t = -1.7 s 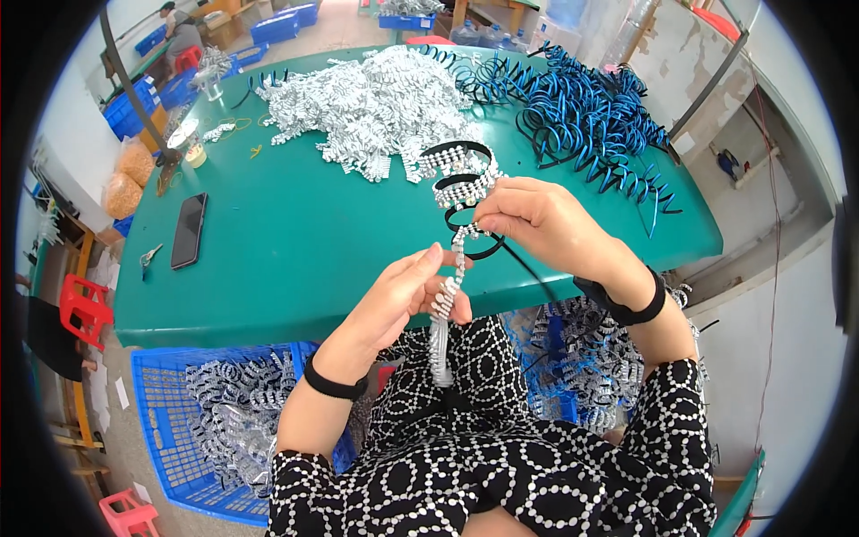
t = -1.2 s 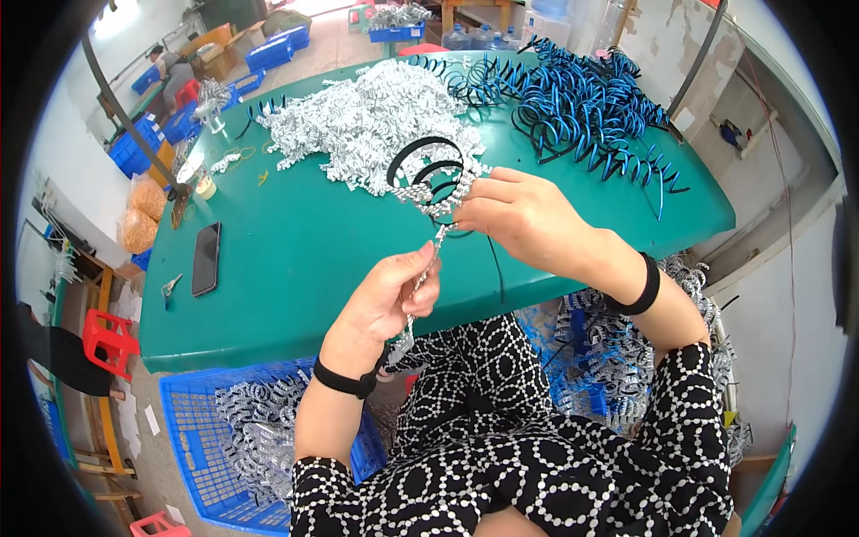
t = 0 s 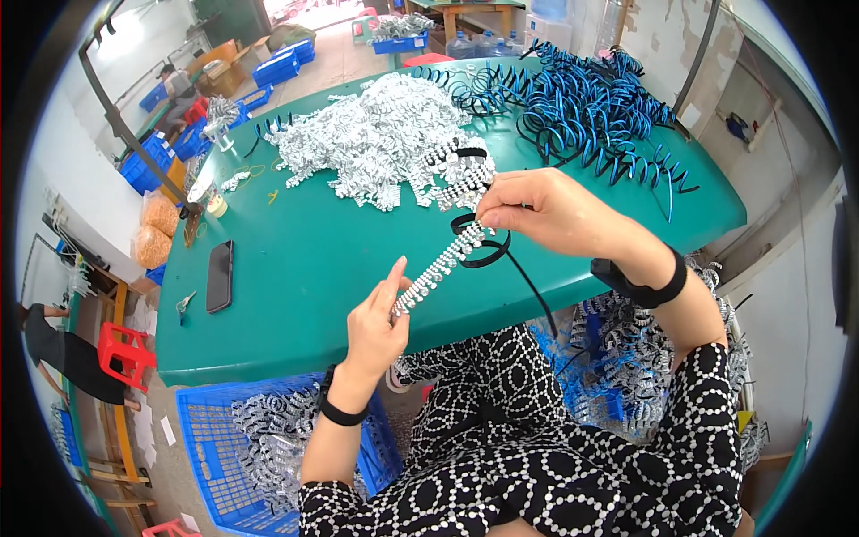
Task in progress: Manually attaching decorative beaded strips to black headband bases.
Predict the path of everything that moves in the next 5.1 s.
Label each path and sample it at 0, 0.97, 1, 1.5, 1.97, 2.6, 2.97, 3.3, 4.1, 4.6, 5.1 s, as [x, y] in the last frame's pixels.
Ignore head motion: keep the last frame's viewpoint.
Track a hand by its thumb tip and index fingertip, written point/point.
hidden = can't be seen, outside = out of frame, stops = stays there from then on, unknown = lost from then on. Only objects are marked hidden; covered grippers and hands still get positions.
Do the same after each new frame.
black spiral headband with silver beaded strip: [466, 197] [484, 216] [488, 215] [498, 235] [526, 233] [530, 258] [530, 284] [527, 279] [427, 217] [468, 234] [498, 197]
left hand: [402, 307]/[399, 259] [481, 297]/[515, 296] [479, 298]/[510, 296] [433, 322]/[438, 321] [439, 331]/[440, 327] [432, 313]/[436, 312] [446, 311]/[451, 308] [478, 309]/[485, 305] [439, 254]/[450, 259] [469, 272]/[484, 266] [444, 323]/[448, 326]
right hand: [491, 222]/[484, 216] [543, 245]/[536, 238] [544, 243]/[537, 236] [548, 262]/[535, 255] [563, 265]/[555, 262] [566, 279]/[556, 280] [573, 298]/[565, 300] [556, 281]/[547, 291] [516, 222]/[506, 217] [498, 264]/[491, 257] [533, 242]/[538, 233]

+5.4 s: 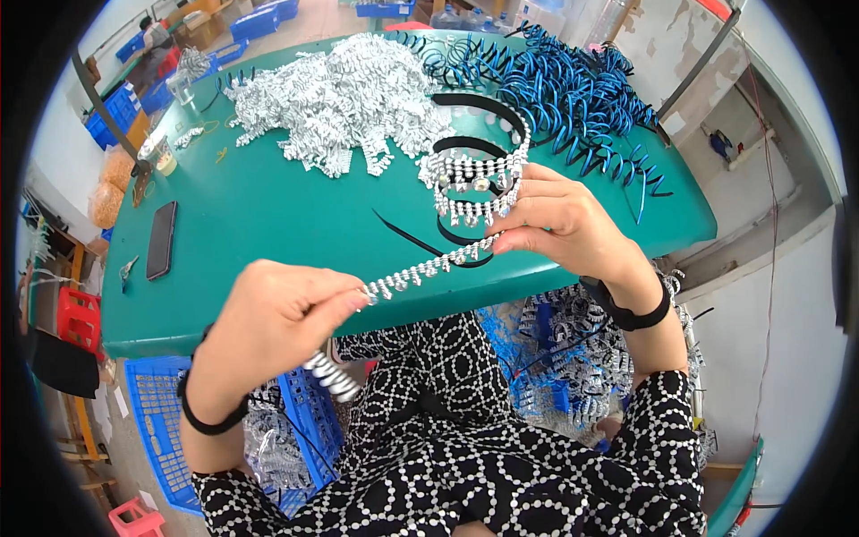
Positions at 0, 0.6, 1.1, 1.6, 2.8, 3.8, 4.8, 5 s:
black spiral headband with silver beaded strip: [476, 192] [450, 219] [437, 224] [450, 169] [461, 202] [474, 236] [448, 234] [445, 223]
left hand: [360, 302]/[355, 298] [319, 257]/[316, 252] [344, 256]/[351, 246] [387, 234]/[417, 218] [405, 271]/[403, 276] [404, 293]/[410, 276] [413, 280]/[419, 276] [421, 275]/[430, 273]
right hand: [498, 247]/[497, 227] [472, 289]/[473, 266] [460, 293]/[457, 280] [471, 198]/[459, 198] [487, 264]/[487, 249] [498, 318]/[494, 298] [488, 307]/[479, 295] [483, 286]/[469, 278]

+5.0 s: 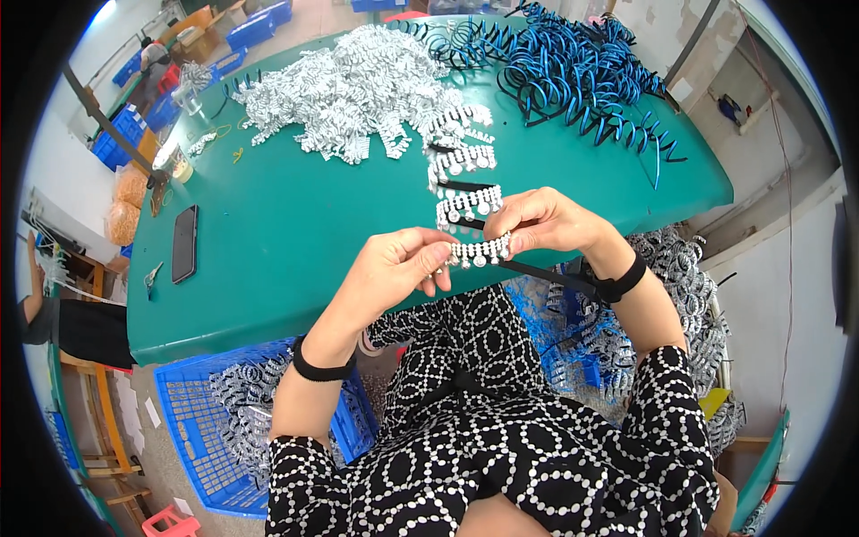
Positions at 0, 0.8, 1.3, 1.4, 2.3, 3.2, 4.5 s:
black spiral headband with silver beaded strip: [467, 195] [435, 205] [425, 208] [433, 207] [504, 178] [511, 183] [527, 201]
left hand: [447, 246]/[456, 245] [423, 246]/[427, 269] [445, 259]/[448, 271] [447, 268]/[456, 266] [401, 263]/[411, 262] [444, 348]/[450, 357] [421, 253]/[425, 247]
right hand: [509, 252]/[494, 246] [458, 237]/[455, 241] [451, 249]/[451, 252] [461, 249]/[461, 256] [529, 242]/[520, 237] [526, 261]/[522, 245] [536, 273]/[530, 264]

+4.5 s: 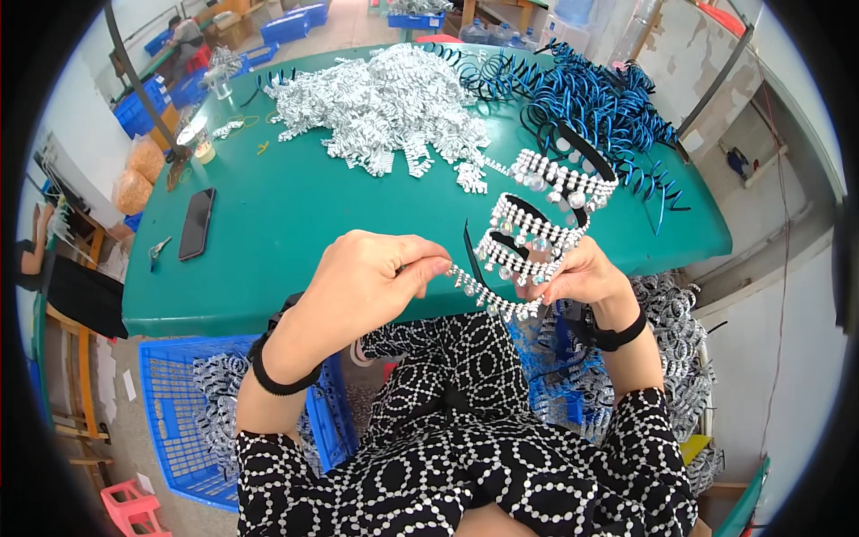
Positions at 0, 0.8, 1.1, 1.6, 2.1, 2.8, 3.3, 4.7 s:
black spiral headband with silver beaded strip: [537, 231] [491, 206] [497, 206] [477, 210] [335, 230] [319, 258] [355, 303] [355, 314]
left hand: [436, 267]/[440, 261] [458, 298]/[466, 289] [467, 314]/[475, 312] [496, 302]/[523, 301] [420, 246]/[436, 213] [383, 288]/[397, 260] unknown
right hand: [538, 298]/[533, 289] [524, 239]/[523, 243] [535, 236]/[530, 245] [507, 195]/[495, 207] [448, 263]/[423, 236] [405, 311]/[391, 282] [423, 285]/[420, 264] [432, 312]/[436, 295]

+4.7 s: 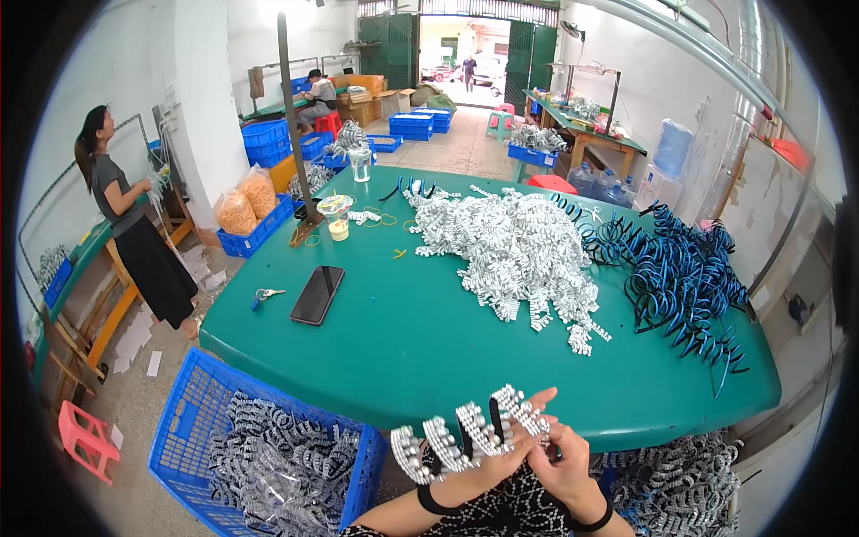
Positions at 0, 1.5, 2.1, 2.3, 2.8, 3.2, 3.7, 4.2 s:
black spiral headband with silver beaded strip: [470, 434] [503, 339] [495, 342] [494, 341] [494, 338] [495, 342] [499, 355] [473, 442]
left hand: [539, 434]/[551, 420] [550, 328]/[554, 319] [549, 330]/[551, 320] [550, 332]/[550, 322] [542, 330]/[545, 320] [547, 335]/[549, 327] [552, 356]/[555, 346] [523, 469]/[536, 466]
right hand: [532, 446]/[542, 434] [578, 357]/[577, 354] [573, 356]/[571, 352] [571, 355]/[572, 351] [589, 350]/[577, 350] [572, 364]/[567, 361] [563, 378]/[561, 374] [581, 434]/[570, 424]

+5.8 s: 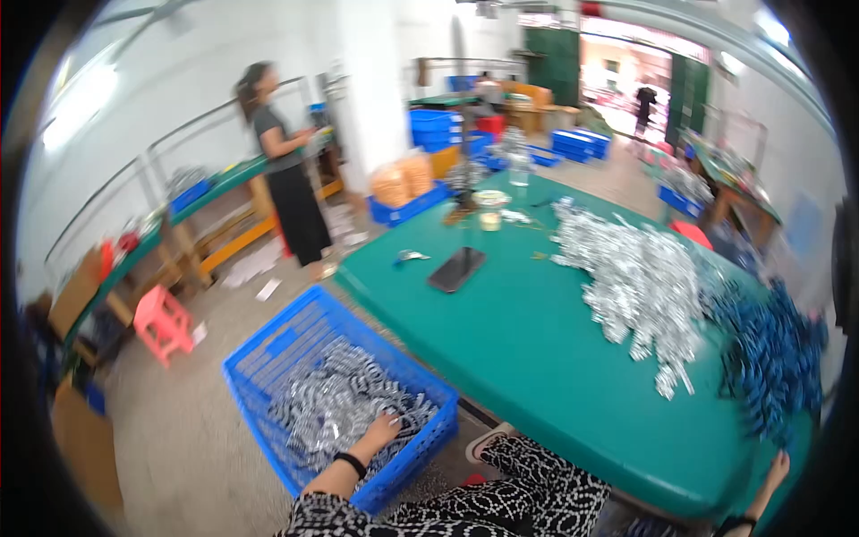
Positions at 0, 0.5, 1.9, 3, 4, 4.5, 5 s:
black spiral headband with blue backing: hidden hidden [663, 391] [642, 416] [615, 422] [673, 400] [656, 413]
left hand: [405, 424]/[404, 419] [417, 407]/[421, 398] [673, 373]/[689, 348] [601, 463]/[598, 464] [618, 477]/[611, 477] [580, 390]/[579, 401] [576, 389]/[576, 398]

